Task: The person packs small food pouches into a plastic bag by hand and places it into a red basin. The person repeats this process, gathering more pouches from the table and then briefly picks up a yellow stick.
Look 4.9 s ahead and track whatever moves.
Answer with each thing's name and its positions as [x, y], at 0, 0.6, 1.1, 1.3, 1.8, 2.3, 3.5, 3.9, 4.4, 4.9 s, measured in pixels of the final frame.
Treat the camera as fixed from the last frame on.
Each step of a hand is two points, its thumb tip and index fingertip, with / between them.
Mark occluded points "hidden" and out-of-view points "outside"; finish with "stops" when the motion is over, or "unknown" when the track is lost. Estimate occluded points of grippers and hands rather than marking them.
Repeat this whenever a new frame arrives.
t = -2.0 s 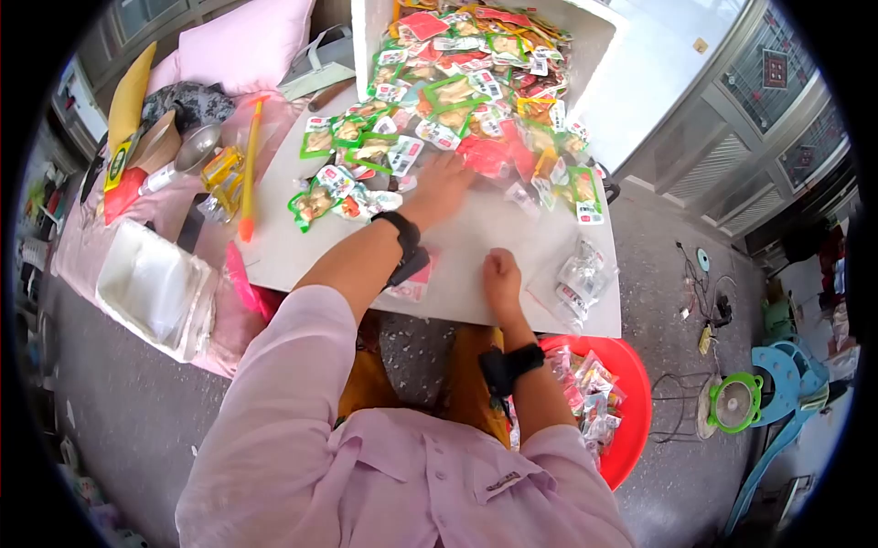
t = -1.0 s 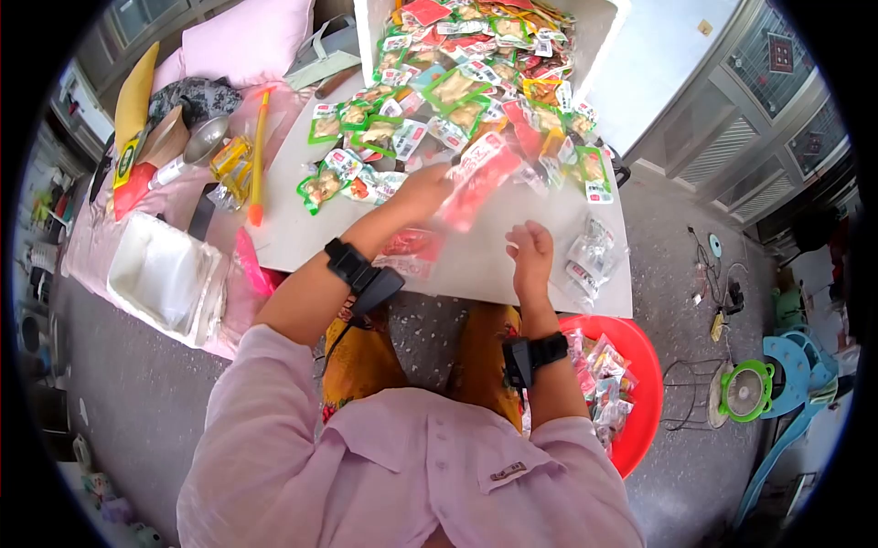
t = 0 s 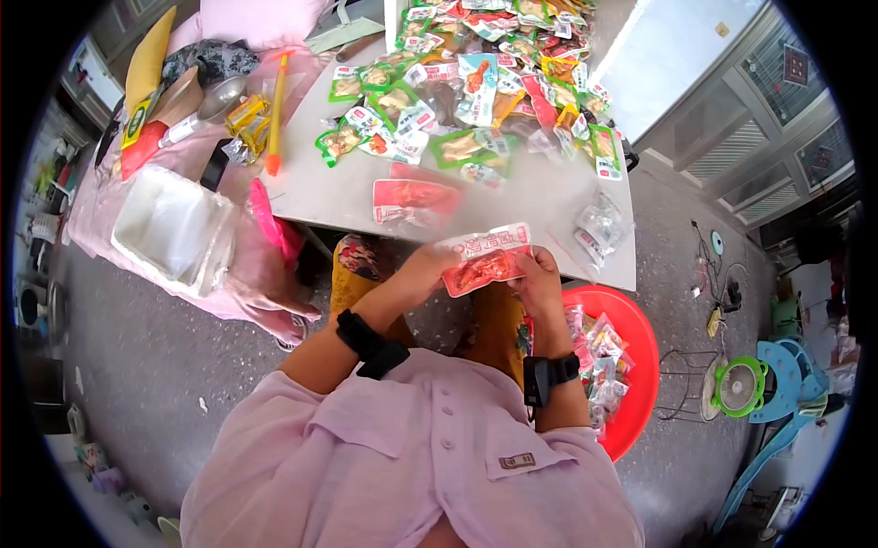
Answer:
red snack pouch: [486, 259] [512, 234] [494, 233] [493, 238] [484, 227] [440, 209] [418, 205] [441, 201] [482, 222] [502, 225]
clear plastic bag with red pouches: [414, 200] [414, 197] [415, 198] [414, 198] [412, 200] [412, 208] [410, 206] [435, 196] [475, 214] [491, 220]
left hand: [462, 255]/[471, 244] [451, 223]/[451, 210] [447, 230]/[444, 230] [451, 233]/[455, 203] [446, 241]/[445, 238] [447, 251]/[445, 246] [421, 243]/[439, 226] [414, 162]/[425, 156] [443, 187]/[458, 182] [462, 184]/[477, 177]
right hand: [522, 255]/[518, 251] [539, 246]/[537, 247] [522, 242]/[521, 244] [522, 245]/[521, 245] [511, 237]/[511, 240] [465, 232]/[464, 241] [477, 224]/[479, 204] [490, 194]/[486, 185] [526, 215]/[525, 210] [535, 214]/[532, 209]

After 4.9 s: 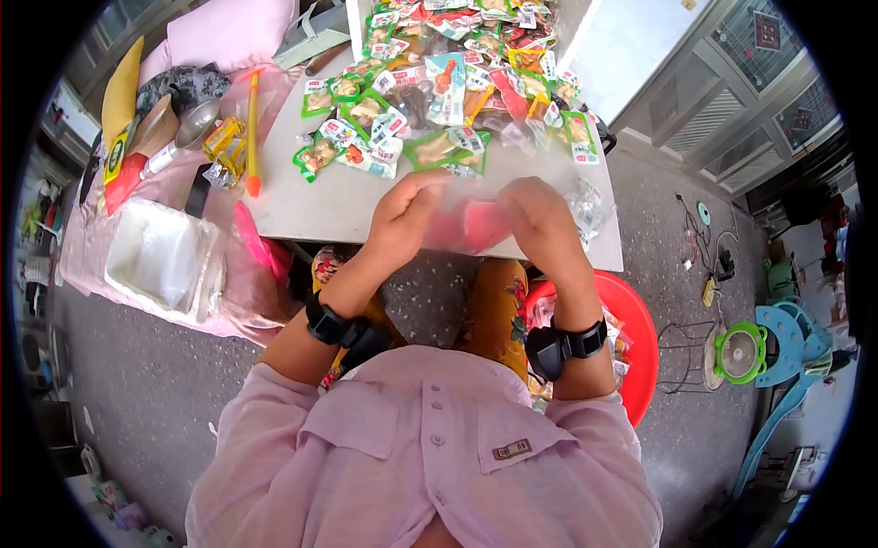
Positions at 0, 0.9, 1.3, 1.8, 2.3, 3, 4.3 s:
red snack pouch: [477, 225] [491, 233] [566, 298] hidden hidden hidden hidden
clear plastic bag with red pouches: [466, 221] [489, 226] [564, 293] [566, 350] [591, 380] [597, 414] hidden
left hand: [435, 188]/[450, 180] [476, 197]/[486, 193] [470, 242]/[477, 242] [402, 291]/[402, 292] [405, 293]/[407, 294] [409, 295]/[409, 297] [185, 283]/[176, 277]
right hand: [509, 210]/[506, 205] [533, 225]/[533, 220] [604, 290]/[603, 285] [578, 360]/[580, 361] [590, 395]/[593, 395] [608, 426]/[607, 427] [487, 279]/[487, 276]

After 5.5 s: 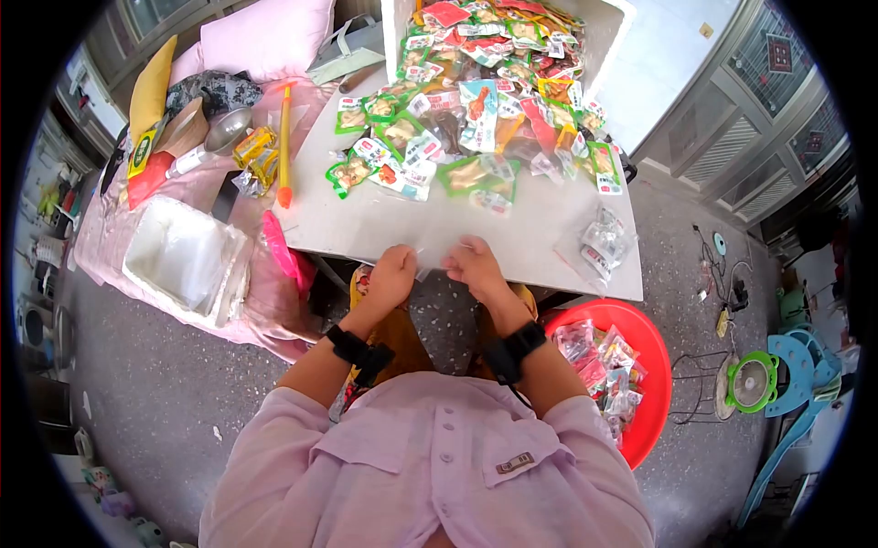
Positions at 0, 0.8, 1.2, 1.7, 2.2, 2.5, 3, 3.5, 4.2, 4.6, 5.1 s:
clear plastic bag for green pouches: [428, 249] [425, 230] [424, 228] [411, 214] [402, 208] [401, 207] [400, 208] [405, 208] [409, 215] [418, 221] [418, 224]
green snack pouch with white label: [475, 174] [475, 174] [475, 174] [475, 174] [475, 174] [475, 174] [469, 177] [502, 209] [520, 214] [507, 240] [493, 241]
left hand: [410, 255]/[412, 255] [450, 258]/[440, 255] [442, 254]/[441, 260] [434, 243]/[430, 242] [439, 244]/[435, 245] [443, 244]/[435, 244] [443, 245]/[435, 243] [450, 242]/[442, 242] [455, 239]/[448, 238] [456, 243]/[453, 235] [459, 247]/[460, 233]
right hand: [455, 247]/[457, 239] [449, 239]/[445, 245] [447, 238]/[444, 247] [443, 240]/[443, 241] [507, 169]/[516, 162] [499, 170]/[509, 161] [498, 168]/[505, 158] [533, 226]/[533, 219] [539, 226]/[539, 217] [526, 244]/[524, 237] [510, 236]/[505, 229]

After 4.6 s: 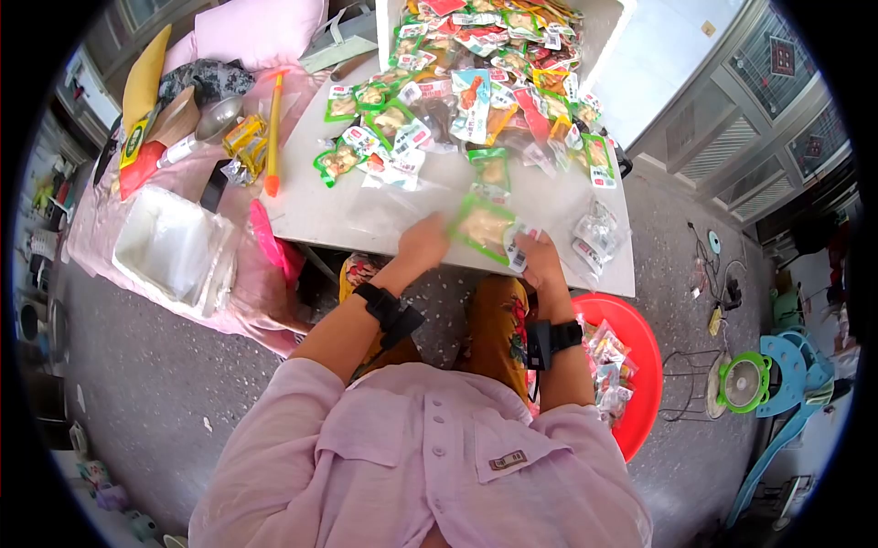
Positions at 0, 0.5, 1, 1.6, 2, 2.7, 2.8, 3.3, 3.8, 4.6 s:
clear plastic bag for green pouches: [399, 210] [398, 213] [404, 220] [417, 210] [421, 209] [421, 209] [421, 209] [411, 215] stops
green snack pouch with white label: [494, 232] [478, 232] [444, 222] [415, 194] [425, 191] [425, 191] [425, 191] [415, 203] stops
green snack pouch with white label: [399, 127] [399, 127] [399, 127] [399, 127] [398, 123] [422, 143] [456, 178] [494, 221] [490, 243] [425, 232]
left hand: [443, 234]/[440, 225] [445, 238]/[448, 224] [446, 243]/[449, 229] [447, 230]/[446, 217] [404, 159]/[400, 151] [426, 149]/[425, 148] [458, 200]/[458, 192] [454, 249]/[446, 232] [433, 238]/[428, 240] [443, 249]/[438, 248]
right hand: [515, 236]/[514, 228] [499, 227]/[495, 220] [482, 230]/[486, 238] [476, 217]/[474, 214] [476, 220]/[476, 215] [483, 208]/[480, 204] [485, 208]/[478, 201] [512, 236]/[513, 223] [508, 254]/[505, 242] [457, 233]/[453, 227]

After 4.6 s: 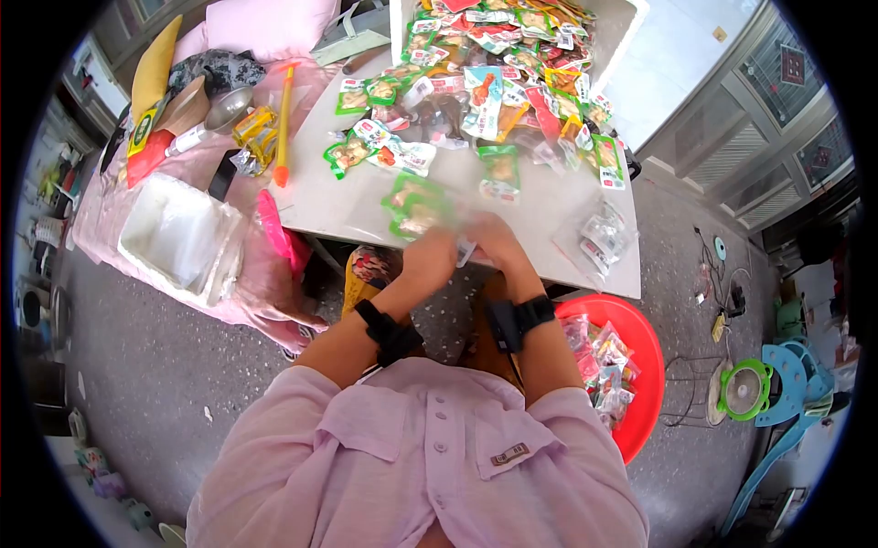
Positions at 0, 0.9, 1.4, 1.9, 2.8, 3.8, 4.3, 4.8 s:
green snack pouch with white label: [434, 226] [405, 218] [410, 217] [410, 217] [410, 217] [410, 217] [410, 217] [403, 213]
green snack pouch with white label: [353, 96] [353, 96] [353, 96] [353, 96] [337, 101] [454, 244] [489, 229] [507, 235]
left hand: [452, 244]/[446, 243] [456, 245]/[456, 226] [405, 185]/[398, 164] [349, 125]/[348, 112] [333, 93]/[331, 91] [459, 270]/[464, 258] [458, 246]/[458, 238] [457, 239]/[450, 227]
right hand: [466, 228]/[462, 222] [496, 223]/[496, 218] [499, 230]/[499, 223] [500, 233]/[500, 225] [499, 233]/[500, 225] [467, 270]/[472, 242] [508, 253]/[511, 240] [525, 246]/[524, 241]

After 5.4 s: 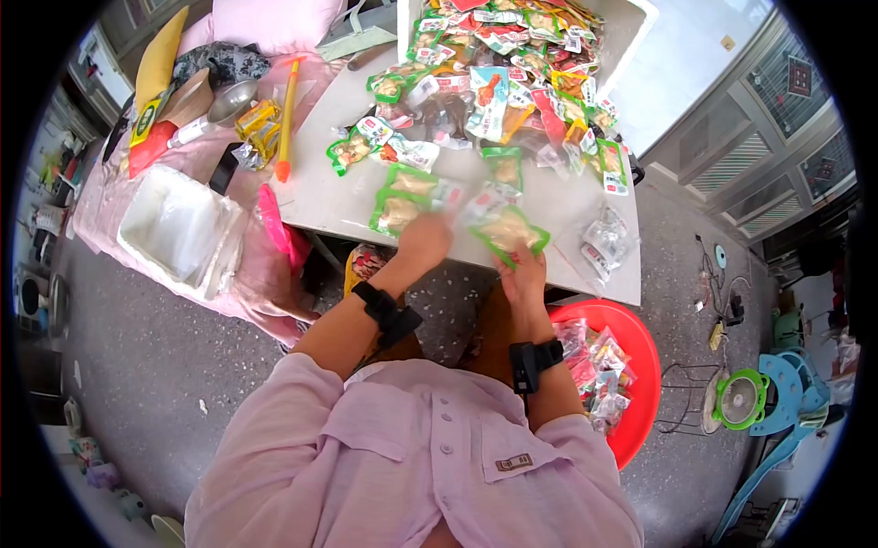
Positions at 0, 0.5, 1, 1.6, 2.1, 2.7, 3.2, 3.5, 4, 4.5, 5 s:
clear plastic bag for green pouches: [416, 205] [415, 208] [411, 213] [417, 217] [422, 218] [440, 207] [480, 215] [485, 219] [547, 318] [607, 379] [618, 373]
green snack pouch with white label: [503, 227] [461, 219] [421, 220] [430, 212] [432, 211] [453, 215] [485, 230] [491, 232] [563, 331] hidden hidden
left hand: [448, 228]/[442, 227] [451, 240]/[445, 239] [448, 251]/[443, 250] [444, 259]/[445, 248] [429, 264]/[446, 241] [436, 159]/[447, 154] [459, 185]/[468, 176] [464, 199]/[474, 190] [498, 266]/[506, 261] [396, 285]/[399, 277] [385, 285]/[388, 277]
right hand: [519, 240]/[519, 235] [478, 228]/[475, 223] [466, 241]/[464, 238] [474, 231]/[474, 235] [485, 230]/[484, 230] [507, 203]/[508, 186] [546, 213]/[543, 209] [550, 223]/[549, 217] [609, 314]/[607, 312] [614, 385]/[614, 389] [628, 375]/[629, 377]

